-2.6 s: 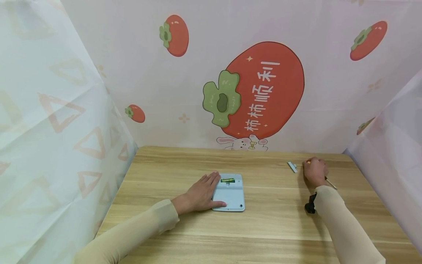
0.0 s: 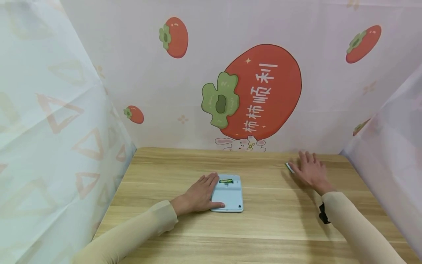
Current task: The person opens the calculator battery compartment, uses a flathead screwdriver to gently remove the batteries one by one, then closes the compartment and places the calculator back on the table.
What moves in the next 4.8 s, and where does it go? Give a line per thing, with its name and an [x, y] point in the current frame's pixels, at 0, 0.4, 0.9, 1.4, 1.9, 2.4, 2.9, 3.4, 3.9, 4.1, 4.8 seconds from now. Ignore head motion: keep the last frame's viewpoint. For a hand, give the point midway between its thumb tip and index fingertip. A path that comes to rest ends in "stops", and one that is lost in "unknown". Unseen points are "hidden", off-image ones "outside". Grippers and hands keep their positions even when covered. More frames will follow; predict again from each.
right hand: [293, 158] [287, 160] [279, 160] [267, 163] [258, 167] [250, 171] [243, 176] [237, 178] [233, 180] [230, 181] [226, 181]

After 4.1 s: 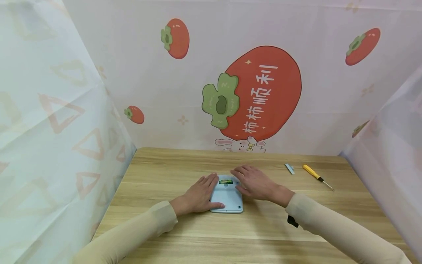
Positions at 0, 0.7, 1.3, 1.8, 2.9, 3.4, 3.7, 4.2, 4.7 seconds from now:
right hand: [230, 181] [225, 182] [223, 184] stops

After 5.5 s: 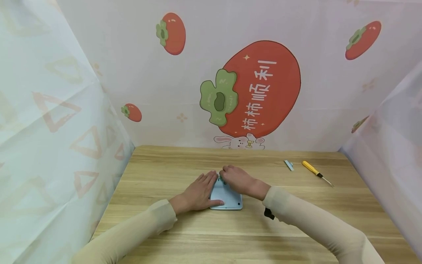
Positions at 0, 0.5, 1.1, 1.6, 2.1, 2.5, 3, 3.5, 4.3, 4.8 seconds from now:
green battery: [222, 178] [226, 174] [229, 171] [231, 171] [234, 172] [237, 172] [241, 172] [247, 172] [257, 172] [262, 173]
right hand: [220, 178] [223, 177] [225, 172] [228, 170] [230, 172] [233, 171] [237, 170] [243, 170] [253, 171] [258, 172]

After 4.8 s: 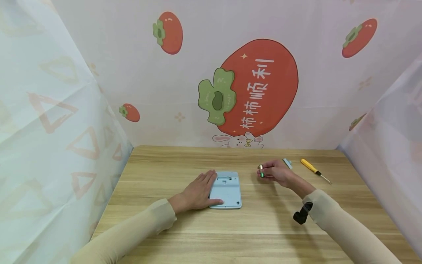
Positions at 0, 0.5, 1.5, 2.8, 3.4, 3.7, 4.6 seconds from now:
green battery: [261, 172] [267, 171] [281, 171] hidden hidden hidden [305, 169]
right hand: [257, 170] [263, 170] [277, 171] [293, 169] [302, 169] [305, 170] [306, 171]

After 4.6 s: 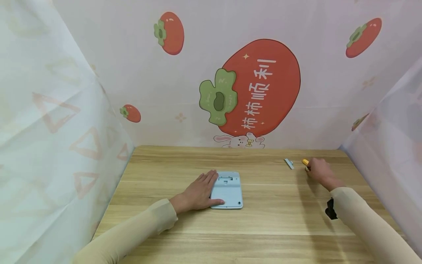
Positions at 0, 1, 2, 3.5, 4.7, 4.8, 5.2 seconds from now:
right hand: [308, 171] [307, 173] [307, 172] [296, 165] [302, 170] stops

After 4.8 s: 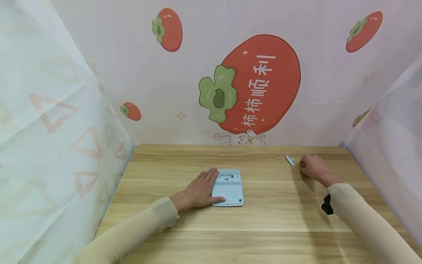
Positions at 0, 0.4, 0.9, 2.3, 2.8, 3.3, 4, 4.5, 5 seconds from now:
right hand: [302, 167] [302, 168] [297, 166] [290, 163] stops

